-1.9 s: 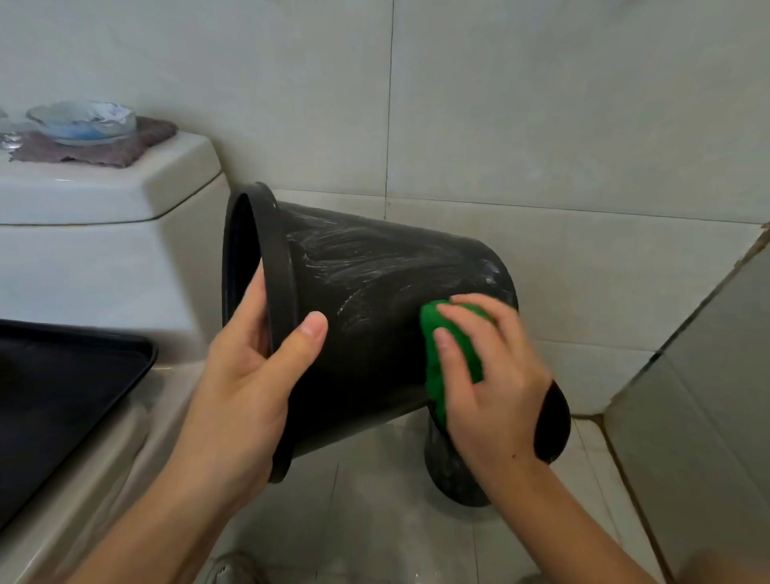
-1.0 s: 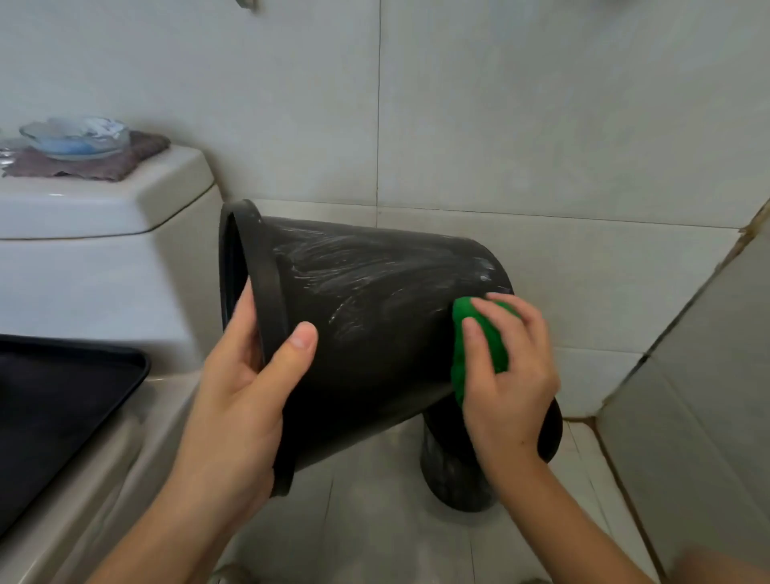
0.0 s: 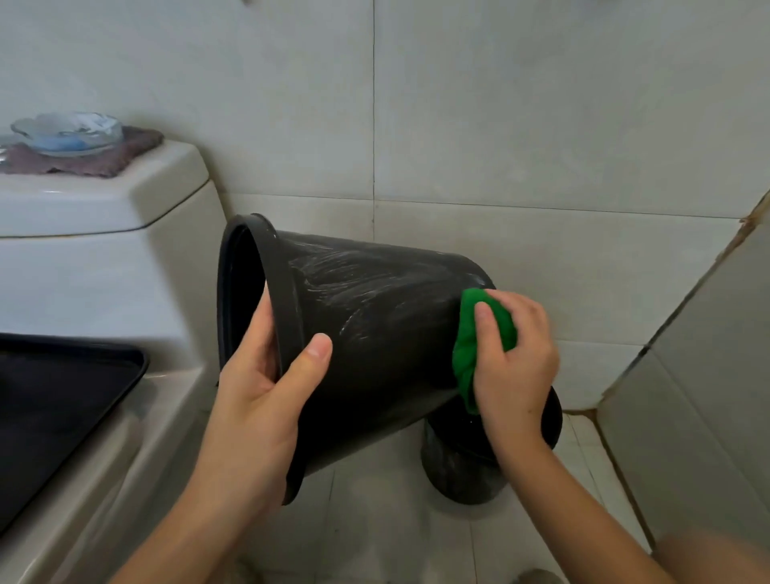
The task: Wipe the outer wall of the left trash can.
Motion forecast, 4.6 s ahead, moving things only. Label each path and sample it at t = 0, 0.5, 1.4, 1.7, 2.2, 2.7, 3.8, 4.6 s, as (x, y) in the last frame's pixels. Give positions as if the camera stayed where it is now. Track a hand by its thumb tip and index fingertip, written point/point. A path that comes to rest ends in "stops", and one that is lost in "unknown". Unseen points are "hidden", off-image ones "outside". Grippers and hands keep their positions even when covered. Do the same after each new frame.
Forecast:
black plastic trash can: (354, 343) (368, 336) (346, 332) (342, 327) (349, 311) (363, 323) (357, 326) (344, 333)
green cleaning cloth: (481, 340) (441, 354) (490, 341) (507, 337) (378, 379) (370, 381) (495, 349) (481, 363)
left hand: (329, 345)/(319, 266) (321, 332)/(320, 267) (301, 336)/(294, 262) (300, 337)/(287, 258) (338, 330)/(317, 250) (330, 332)/(319, 255) (280, 371)/(282, 292) (254, 339)/(230, 248)
right hand: (477, 307)/(480, 291) (441, 326)/(446, 303) (481, 306)/(481, 289) (507, 303)/(509, 287) (368, 356)/(367, 334) (347, 379)/(354, 352) (480, 308)/(501, 312) (466, 331)/(491, 328)

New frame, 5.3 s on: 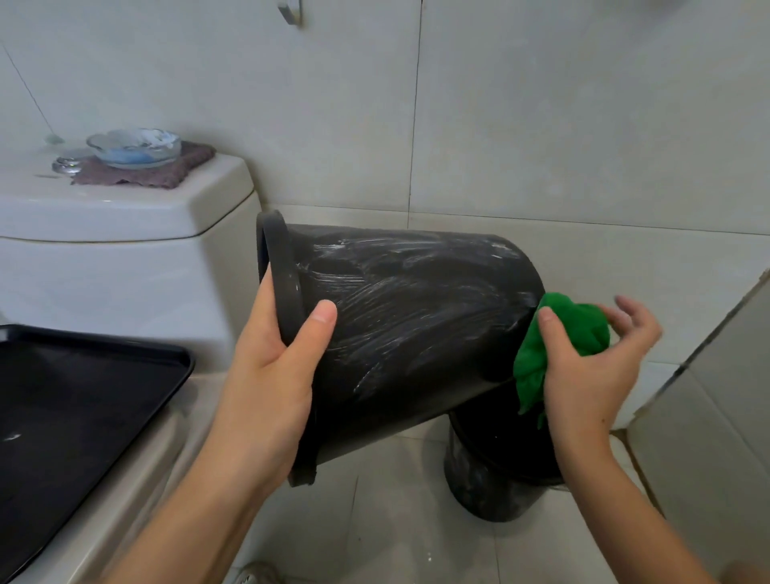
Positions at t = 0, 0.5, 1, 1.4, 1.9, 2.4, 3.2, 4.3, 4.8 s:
black plastic trash can: (391, 335) (404, 333) (399, 320) (396, 350) (395, 351) (388, 351) (397, 339) (400, 353) (396, 350)
green cleaning cloth: (553, 347) (457, 373) (415, 386) (494, 344) (496, 348) (497, 347) (474, 362) (541, 343) (486, 351)
left hand: (332, 300)/(333, 247) (347, 311)/(351, 256) (357, 311)/(353, 255) (364, 328)/(360, 272) (362, 323)/(353, 265) (353, 331)/(347, 270) (369, 324)/(364, 265) (334, 327)/(354, 275) (373, 333)/(365, 271)
right hand: (547, 306)/(604, 296) (435, 354)/(463, 310) (391, 387)/(410, 340) (491, 321)/(503, 287) (485, 316)/(488, 291) (490, 312)/(492, 293) (465, 336)/(467, 313) (537, 316)/(540, 299) (481, 324)/(482, 303)

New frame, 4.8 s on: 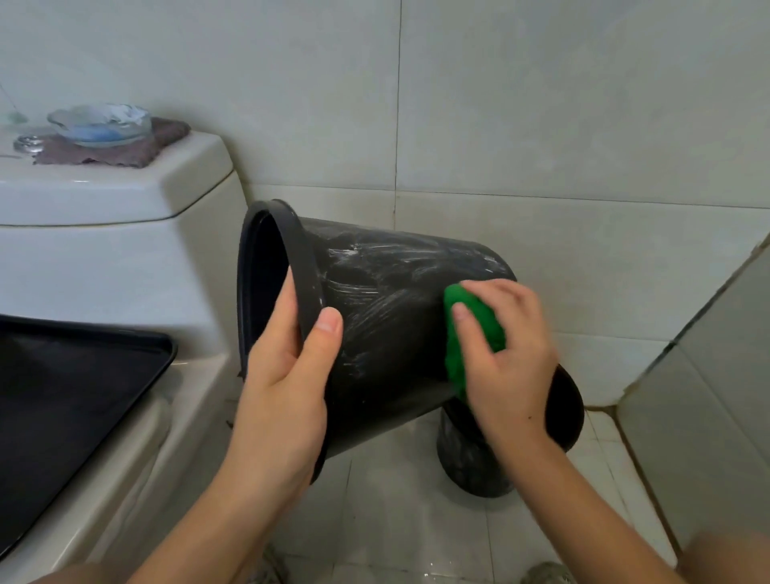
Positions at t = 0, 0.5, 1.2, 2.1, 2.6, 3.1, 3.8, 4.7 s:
black plastic trash can: (373, 330) (370, 331) (385, 335) (372, 332) (379, 329) (374, 334) (389, 321) (382, 330)
green cleaning cloth: (469, 330) (447, 338) (389, 391) (494, 332) (504, 344) (494, 352) (402, 374) (515, 339)
left hand: (347, 312)/(340, 248) (356, 319)/(343, 251) (343, 314)/(351, 260) (340, 319)/(338, 254) (351, 330)/(342, 253) (358, 342)/(346, 265) (357, 326)/(347, 259) (329, 324)/(337, 258)
right hand: (464, 302)/(465, 281) (437, 310)/(436, 291) (372, 376)/(369, 364) (486, 301)/(485, 291) (497, 301)/(493, 292) (481, 308)/(474, 300) (389, 332)/(388, 316) (502, 296)/(546, 274)

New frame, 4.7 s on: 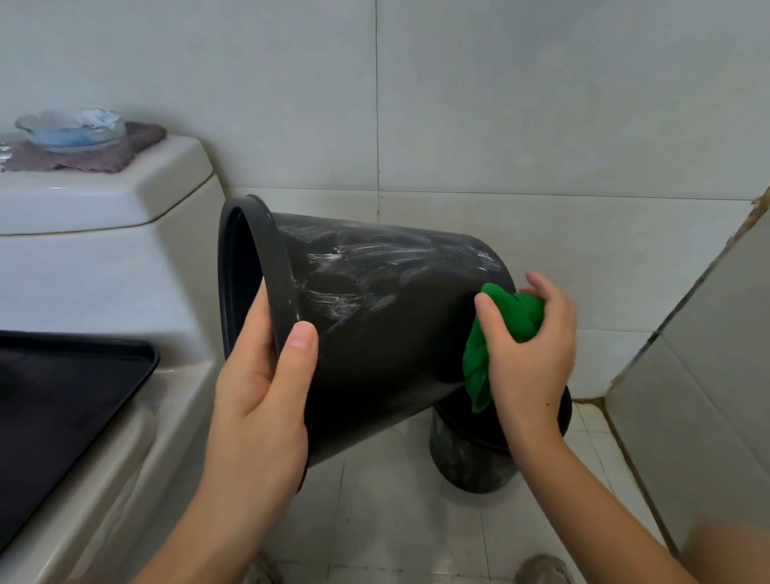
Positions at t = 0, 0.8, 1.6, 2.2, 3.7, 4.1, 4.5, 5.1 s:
black plastic trash can: (361, 330) (376, 324) (355, 320) (363, 331) (378, 335) (362, 339) (361, 341) (360, 330)
green cleaning cloth: (497, 335) (515, 345) (504, 355) (521, 343) (444, 335) (477, 318) (475, 322) (391, 375)
left hand: (306, 325)/(314, 259) (309, 380)/(307, 321) (292, 363)/(292, 286) (309, 304)/(287, 223) (343, 307)/(317, 238) (335, 317)/(310, 237) (349, 326)/(314, 238) (337, 311)/(303, 232)
right hand: (483, 292)/(526, 269) (508, 301)/(529, 311) (493, 311)/(506, 320) (512, 297)/(535, 305) (429, 330)/(435, 286) (471, 300)/(474, 264) (467, 301)/(466, 265) (376, 367)/(366, 328)

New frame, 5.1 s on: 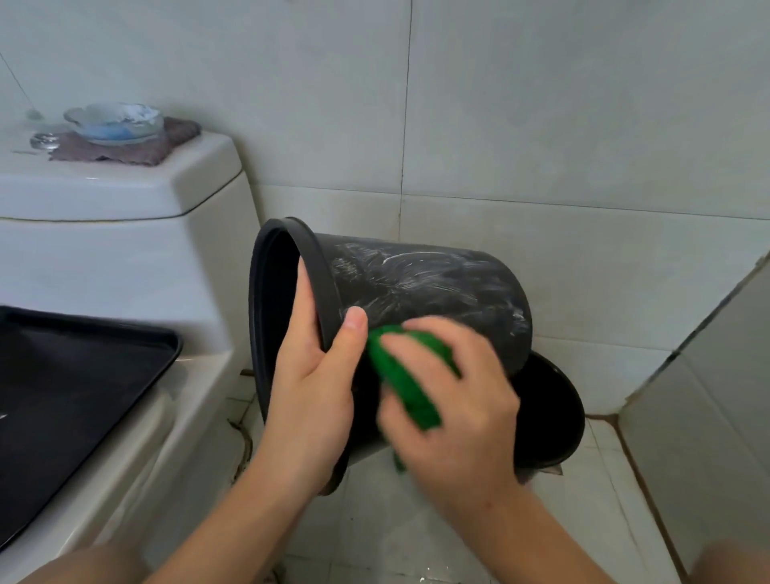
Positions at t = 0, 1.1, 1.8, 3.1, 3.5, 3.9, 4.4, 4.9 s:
green cleaning cloth: (411, 376) (535, 332) (541, 331) (468, 354) (424, 369) (416, 385) (435, 355) (434, 390)
left hand: (364, 310)/(335, 231) (308, 306)/(316, 239) (330, 318)/(330, 239) (383, 331)/(345, 247) (384, 331)/(341, 242) (367, 340)/(331, 248) (381, 343)/(345, 253) (372, 334)/(335, 245)
right hand: (397, 367)/(390, 328) (533, 311)/(526, 278) (539, 310)/(536, 278) (449, 315)/(457, 293) (399, 333)/(400, 310) (384, 346)/(384, 322) (410, 314)/(412, 290) (409, 348)/(408, 318)

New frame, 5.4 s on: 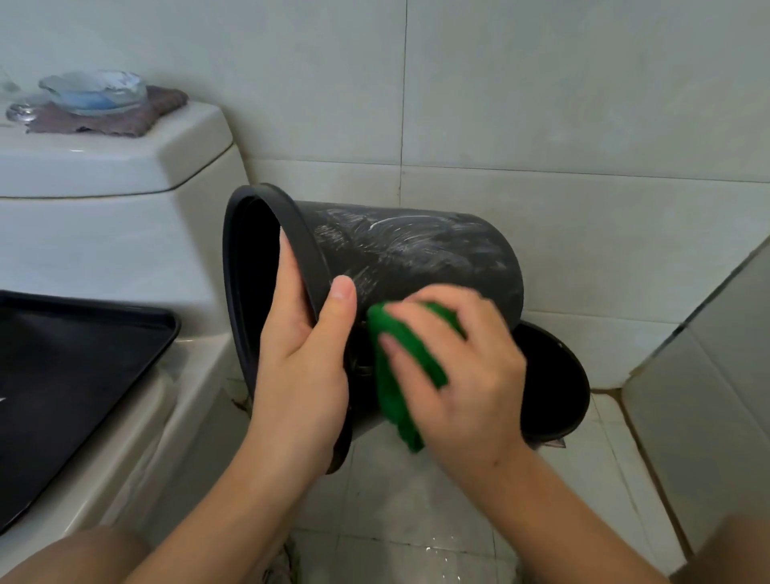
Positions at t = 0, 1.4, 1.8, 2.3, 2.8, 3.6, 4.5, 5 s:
black plastic trash can: (368, 303) (354, 342) (364, 318) (375, 322) (374, 335) (400, 313) (396, 287) (402, 306)
green cleaning cloth: (409, 359) (373, 421) (415, 366) (393, 379) (527, 333) (457, 357) (548, 308) (541, 334)
left hand: (350, 283)/(318, 205) (332, 277)/(301, 217) (343, 288)/(322, 205) (350, 295)/(343, 222) (350, 305)/(342, 220) (351, 293)/(341, 216) (363, 305)/(352, 209) (319, 357)/(318, 288)
right hand: (400, 313)/(398, 297) (354, 422)/(343, 420) (398, 333)/(394, 319) (379, 348)/(372, 335) (536, 290)/(538, 281) (445, 326)/(455, 304) (531, 267)/(564, 260) (526, 296)/(555, 302)

